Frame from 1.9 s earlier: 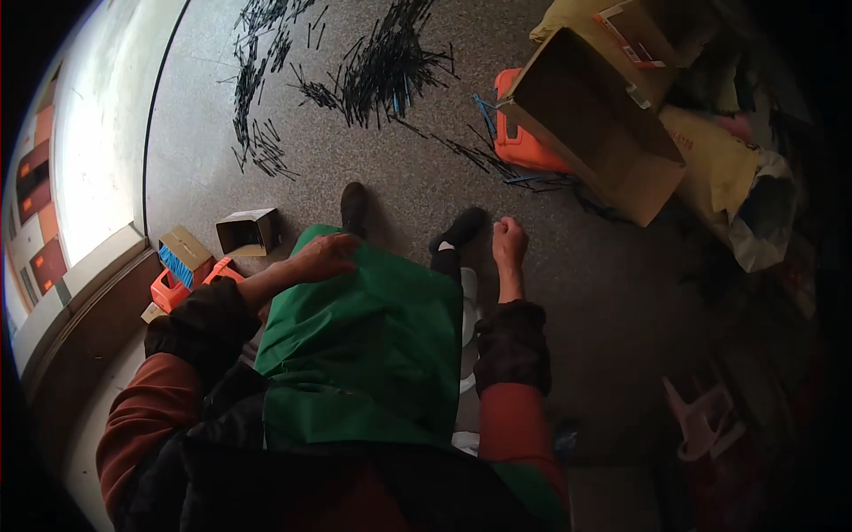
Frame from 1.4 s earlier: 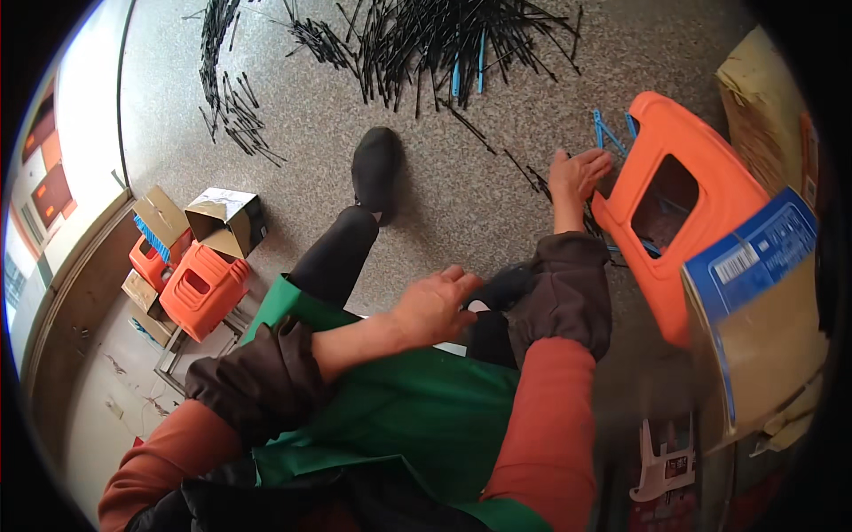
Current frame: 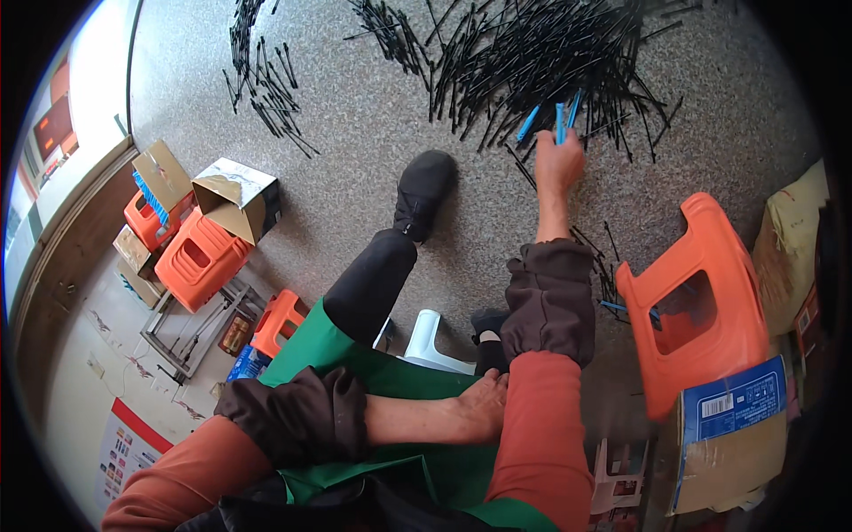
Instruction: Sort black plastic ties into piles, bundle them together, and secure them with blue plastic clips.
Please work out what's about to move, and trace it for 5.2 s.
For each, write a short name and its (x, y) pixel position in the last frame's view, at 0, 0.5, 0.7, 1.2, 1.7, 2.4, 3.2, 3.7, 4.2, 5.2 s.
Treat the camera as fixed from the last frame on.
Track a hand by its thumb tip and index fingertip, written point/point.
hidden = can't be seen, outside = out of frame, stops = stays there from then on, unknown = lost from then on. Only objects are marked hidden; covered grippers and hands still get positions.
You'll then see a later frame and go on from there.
bunch of blue plastic clips: (560, 124) (574, 120) (581, 121) (519, 109) (541, 128) (542, 416) (572, 514) (603, 519) (636, 514) (634, 510)
left hand: (511, 432)/(527, 394) (515, 435)/(535, 401) (513, 427)/(533, 395) (516, 429)/(540, 398) (497, 435)/(521, 405) (533, 365)/(531, 362) (573, 504)/(567, 495) (597, 499)/(596, 490) (621, 498)/(627, 490) (624, 497)/(623, 494)
right hand: (550, 130)/(558, 136) (554, 125)/(564, 133) (567, 129)/(578, 136) (508, 115)/(522, 127) (522, 135)/(528, 144) (508, 402)/(506, 396) (571, 490)/(565, 484) (610, 505)/(605, 495) (644, 493)/(638, 488) (663, 458)/(659, 459)

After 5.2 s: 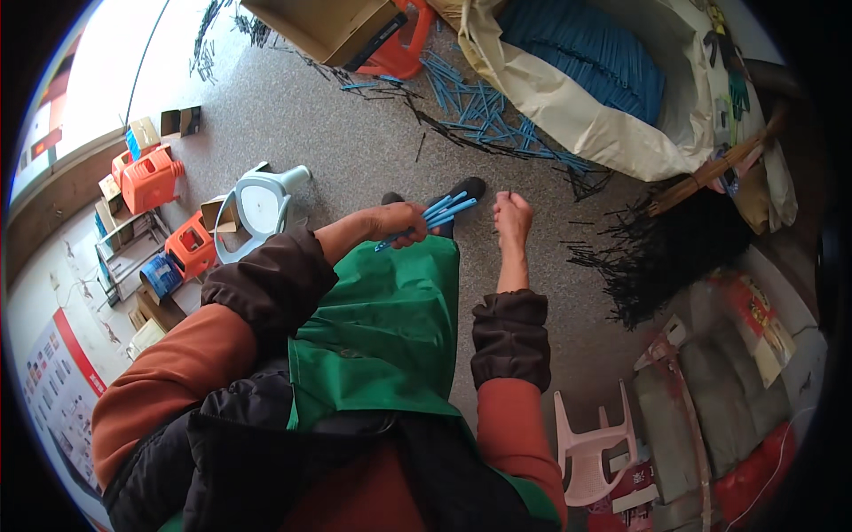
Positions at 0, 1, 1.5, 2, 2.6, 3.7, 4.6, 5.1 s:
bunch of blue plastic clips: (437, 214) (405, 192) (415, 201) (397, 195) (384, 226) (288, 239) (277, 243) (277, 243)
straw hand broom: (716, 166) (716, 166) (723, 173) (663, 300) (587, 268) (375, 215) (386, 180) (351, 202)
loose black ties and blue clips: (479, 117) (479, 117) (479, 117) (479, 117) (479, 117) (431, 105) (414, 91) (356, 111)
left hand: (430, 232)/(433, 234) (417, 209)/(408, 218) (421, 221)/(411, 226) (397, 217)/(388, 221) (383, 246)/(372, 250) (290, 255)/(292, 257) (281, 259)/(282, 265) (281, 258)/(282, 263)
right hand: (500, 191)/(497, 199) (678, 193)/(699, 217) (686, 183)/(684, 189) (608, 323)/(605, 318) (549, 305)/(581, 295) (369, 268)/(397, 239) (376, 231)/(403, 195) (357, 269)/(377, 227)

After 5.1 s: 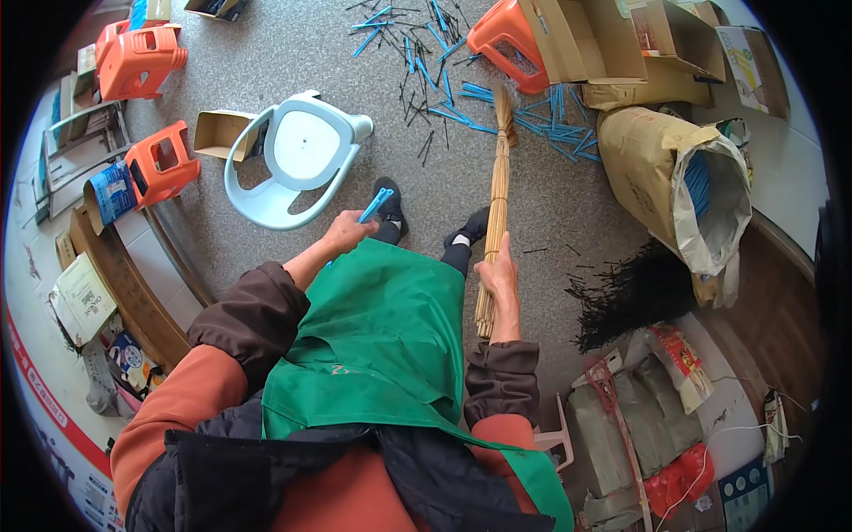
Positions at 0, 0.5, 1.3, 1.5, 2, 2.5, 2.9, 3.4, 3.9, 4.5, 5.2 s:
bunch of blue plastic clips: (374, 205) (368, 210) (364, 210) (377, 213) (424, 249) (452, 251) (446, 239) (353, 182) (324, 175) (326, 173) (315, 157)
straw hand broom: (499, 199) (493, 161) (508, 302) (531, 305) (576, 337) (594, 329) (543, 285) (456, 177) (378, 53) (405, 180) (376, 86)
loose black ties and blue clips: (469, 96) (447, 84) (441, 79) (441, 79) (441, 79) (441, 79) (441, 79) (441, 79) (403, 30) outside outside
left hand: (377, 226)/(369, 231) (370, 229)/(363, 235) (365, 228)/(359, 231) (376, 233)/(368, 235) (419, 268)/(412, 269) (448, 269)/(439, 270) (445, 257)/(435, 259) (359, 202)/(353, 210) (330, 192)/(328, 200) (329, 188)/(330, 196) (321, 170)/(322, 180)
right hand: (481, 268)/(509, 233) (485, 212)/(508, 182) (475, 342)/(503, 331) (507, 337)/(525, 324) (553, 364)/(571, 353) (570, 341)/(584, 335) (518, 302)/(524, 300) (433, 181)/(434, 189) (359, 56)/(362, 64) (409, 173)/(401, 184) (397, 120)/(405, 103)

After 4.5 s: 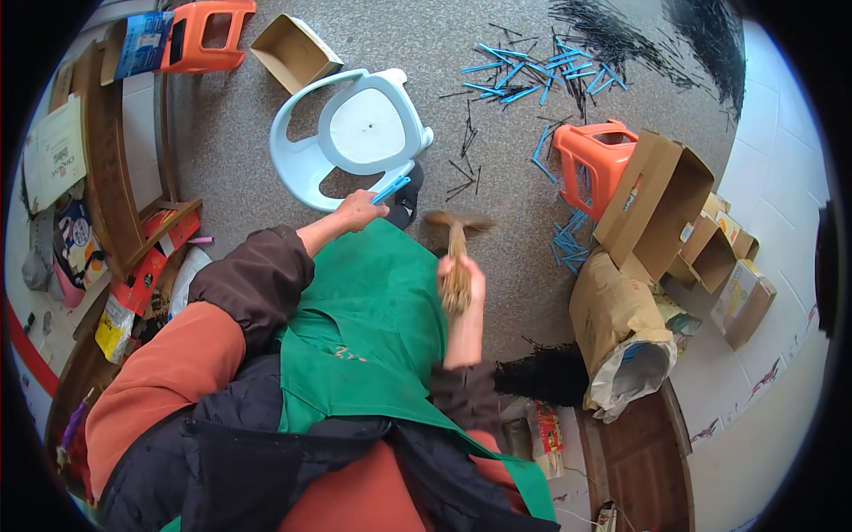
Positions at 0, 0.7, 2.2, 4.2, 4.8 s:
bunch of blue plastic clips: (389, 192) (390, 172) (484, 44) outside outside
straw hand broom: (457, 255) (502, 192) (543, 59) hidden outside
loose black ties and blue clips: (539, 73) (559, 57) (689, 37) outside (668, 17)
left hand: (386, 210)/(379, 212) (390, 192)/(383, 196) (489, 63)/(477, 71) outside outside
right hand: (464, 255)/(450, 255) (503, 248)/(509, 220) (588, 107)/(578, 80) unknown

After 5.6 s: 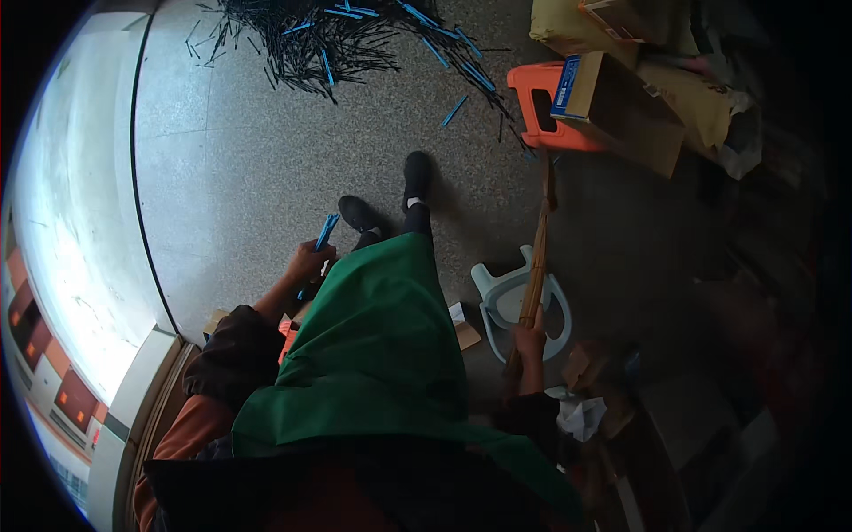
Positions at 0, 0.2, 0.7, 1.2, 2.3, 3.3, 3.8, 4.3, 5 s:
bunch of blue plastic clips: (325, 234) (327, 232) (332, 230) (320, 244) (334, 242) (305, 235) (378, 147) (382, 113) (384, 98)
straw hand broom: (538, 259) (556, 257) (482, 217) (465, 154) (453, 93) (476, 86) (507, 26) outside (684, 14)
left hand: (331, 249)/(326, 258) (331, 249)/(324, 257) (338, 250)/(331, 256) (328, 261)/(324, 267) (345, 256)/(342, 266) (316, 247)/(314, 257) (388, 161)/(381, 175) (395, 124)/(386, 137) (394, 114)/(387, 125)
right hand: (516, 327)/(539, 302) (532, 296)/(554, 279) (469, 274)/(493, 249) (444, 177)/(456, 174) (452, 137)/(461, 127) (453, 96)/(464, 96) (491, 56)/(503, 48) (536, 15)/outside (639, 13)/(670, 33)

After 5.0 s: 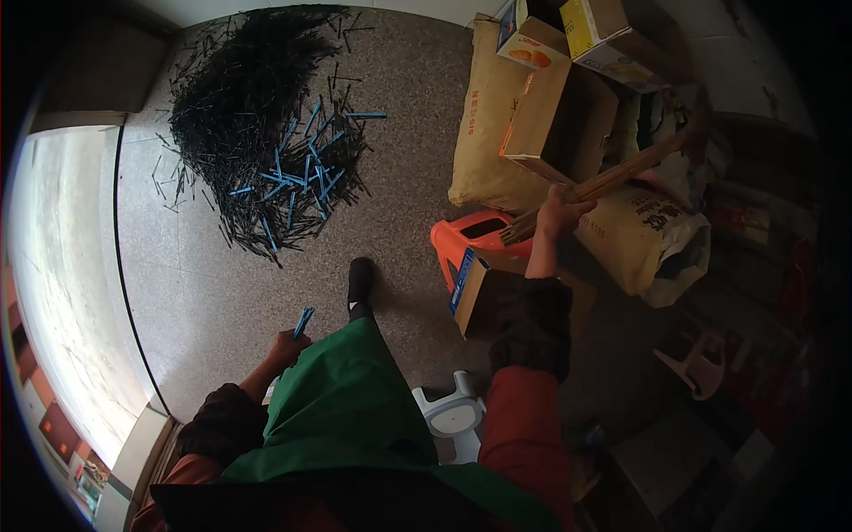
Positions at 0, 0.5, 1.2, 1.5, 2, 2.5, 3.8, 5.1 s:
bunch of blue plastic clips: (302, 325) (304, 337) (297, 356) (307, 374) (338, 398) (328, 387) (294, 264) (268, 296)
straw hand broom: (619, 173) (561, 137) hidden hidden hidden hidden hidden hidden
small pale blue plastic chair: (451, 416) (451, 416) (451, 416) (451, 416) (463, 422) (454, 415) (368, 322) hidden
left hand: (310, 342)/(306, 349) (308, 354)/(303, 360) (300, 369)/(289, 373) (311, 386)/(300, 389) (343, 407)/(333, 412) (333, 398)/(327, 405) (291, 267)/(296, 277) (263, 301)/(261, 296)
right hand: (556, 190)/(594, 203) (521, 131)/(548, 146) (368, 443)/(371, 442) (398, 438)/(401, 435) (440, 400)/(441, 395) (446, 429)/(448, 430) (411, 262)/(418, 260) (338, 179)/(338, 177)

